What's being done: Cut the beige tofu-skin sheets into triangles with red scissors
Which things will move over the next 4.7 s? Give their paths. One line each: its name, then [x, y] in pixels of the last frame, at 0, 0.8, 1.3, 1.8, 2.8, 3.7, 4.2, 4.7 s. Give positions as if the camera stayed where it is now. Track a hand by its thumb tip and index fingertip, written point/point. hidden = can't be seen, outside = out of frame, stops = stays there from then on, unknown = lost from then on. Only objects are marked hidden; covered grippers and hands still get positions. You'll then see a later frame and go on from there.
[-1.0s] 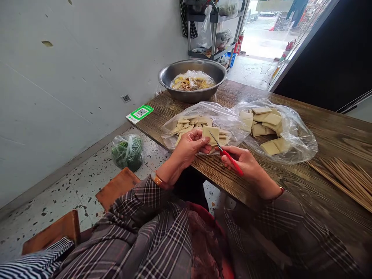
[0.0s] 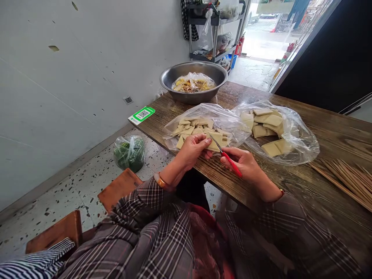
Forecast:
red-handled scissors: [227, 158] [230, 154] [234, 148] [234, 149] [229, 156] stops
beige tofu-skin piece: [213, 142] [215, 145] [202, 135] hidden hidden hidden hidden hidden
beige tofu-skin piece: hidden hidden hidden [201, 135] [205, 128] [209, 132] [209, 133] [211, 137]
left hand: [216, 138]/[212, 144] [221, 139]/[214, 145] [204, 137]/[203, 131] [204, 146]/[207, 144] [210, 130]/[205, 130] [215, 135]/[209, 136] [214, 136]/[209, 137] [217, 140]/[211, 142]
right hand: [217, 159]/[216, 153] [220, 154]/[219, 152] [226, 147]/[223, 145] [224, 149]/[222, 145] [220, 157]/[216, 151] stops

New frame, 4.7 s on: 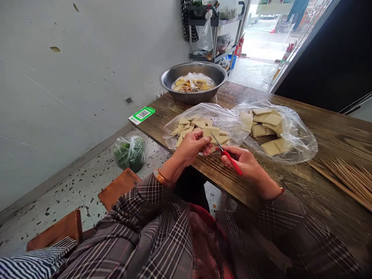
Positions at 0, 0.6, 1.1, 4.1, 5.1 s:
red-handled scissors: [227, 156] [227, 159] [226, 157] hidden [316, 125]
left hand: [216, 138]/[210, 141] [213, 134]/[206, 141] [216, 138]/[209, 144] [216, 147]/[220, 144] [264, 125]/[270, 119]

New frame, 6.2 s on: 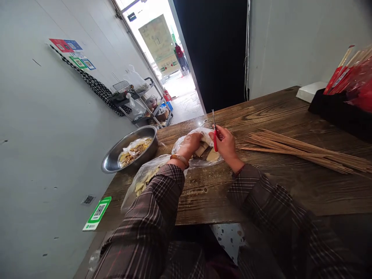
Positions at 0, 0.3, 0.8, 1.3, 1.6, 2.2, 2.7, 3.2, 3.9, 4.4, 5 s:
red-handled scissors: [215, 135] [216, 134] [216, 135] [215, 137] [215, 137] [204, 149] [193, 161] [190, 189] [192, 192] [188, 193] [191, 192]
stack of tofu-skin sheets: [204, 147] [206, 149] [207, 175] [206, 177] [166, 191] stops
beige tofu-skin sheet: hidden hidden hidden hidden [204, 164] [200, 156] [164, 187] [154, 190] [165, 191] [164, 194] [164, 194]

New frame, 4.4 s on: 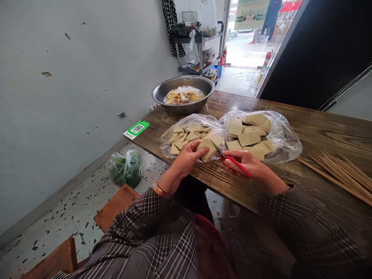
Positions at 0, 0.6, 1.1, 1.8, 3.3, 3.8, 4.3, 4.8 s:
red-handled scissors: [231, 160] [229, 161] [229, 161] [227, 161] [228, 157] [229, 159] [229, 154] [237, 147]
beige tofu-skin sheet: [209, 146] [208, 146] [208, 146] [207, 151] [200, 139] [203, 139] [202, 136] [222, 150]
left hand: [211, 148]/[211, 146] [211, 148]/[207, 142] [211, 144]/[206, 146] [212, 147]/[209, 147] [200, 140]/[200, 137] [204, 141]/[199, 137] [204, 140]/[197, 136] [222, 152]/[220, 147]
right hand: [221, 161]/[215, 159] [220, 163]/[218, 155] [219, 163]/[216, 157] [217, 163]/[216, 156] [219, 160]/[218, 153] [219, 164]/[215, 156] [220, 157]/[219, 153] [225, 150]/[228, 136]

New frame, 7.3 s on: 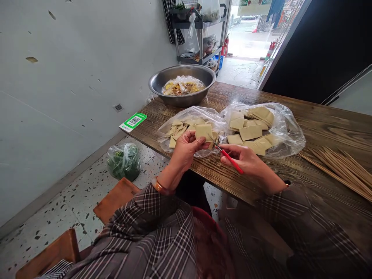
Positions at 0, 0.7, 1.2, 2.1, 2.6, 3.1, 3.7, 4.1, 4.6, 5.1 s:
red-handled scissors: [228, 157] [227, 156] [226, 157] [211, 152] [212, 152] [213, 151] [210, 148] [228, 131] [229, 130] [227, 132]
beige tofu-skin sheet: [204, 133] [203, 134] [202, 137] [191, 136] [197, 140] [197, 143] [193, 145] [184, 130] hidden hidden
left hand: [209, 138]/[203, 135] [208, 139]/[201, 138] [204, 137]/[203, 140] [190, 134]/[190, 140] [196, 136]/[195, 143] [198, 139]/[195, 146] [196, 138]/[193, 144] [185, 132]/[183, 127] [200, 146]/[201, 146] [210, 142]/[212, 137]
right hand: [218, 160]/[215, 150] [218, 159]/[214, 152] [218, 162]/[214, 153] [201, 157]/[200, 150] [202, 156]/[200, 152] [202, 156]/[205, 158] [201, 152]/[199, 148] [221, 131]/[217, 127] [222, 130]/[218, 126] [218, 133]/[216, 127]

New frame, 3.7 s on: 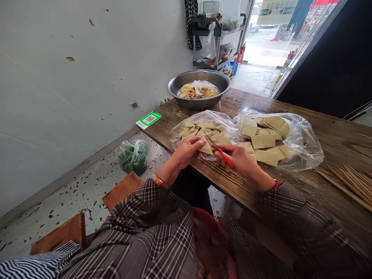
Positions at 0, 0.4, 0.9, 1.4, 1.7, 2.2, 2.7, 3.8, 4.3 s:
red-handled scissors: [221, 152] [241, 136] [242, 136] [240, 138] [237, 139] [236, 141] [225, 154] stops
beige tofu-skin sheet: [205, 146] [196, 131] hidden hidden hidden hidden hidden hidden hidden
beige tofu-skin piece: hidden hidden hidden hidden [219, 138] [203, 132] [202, 127] [206, 133] [208, 135]
left hand: [209, 141]/[205, 146] [198, 134]/[196, 128] [211, 148]/[211, 148] [221, 145]/[223, 141] [218, 149]/[218, 141] [204, 130]/[195, 132] [204, 128]/[198, 129] [209, 134]/[203, 136] [212, 138]/[203, 139]
right hand: [213, 154]/[210, 150] [235, 136]/[230, 131] [236, 135]/[231, 130] [232, 137]/[228, 131] [229, 139]/[227, 133] [226, 142]/[224, 135] [215, 156]/[212, 150] stops

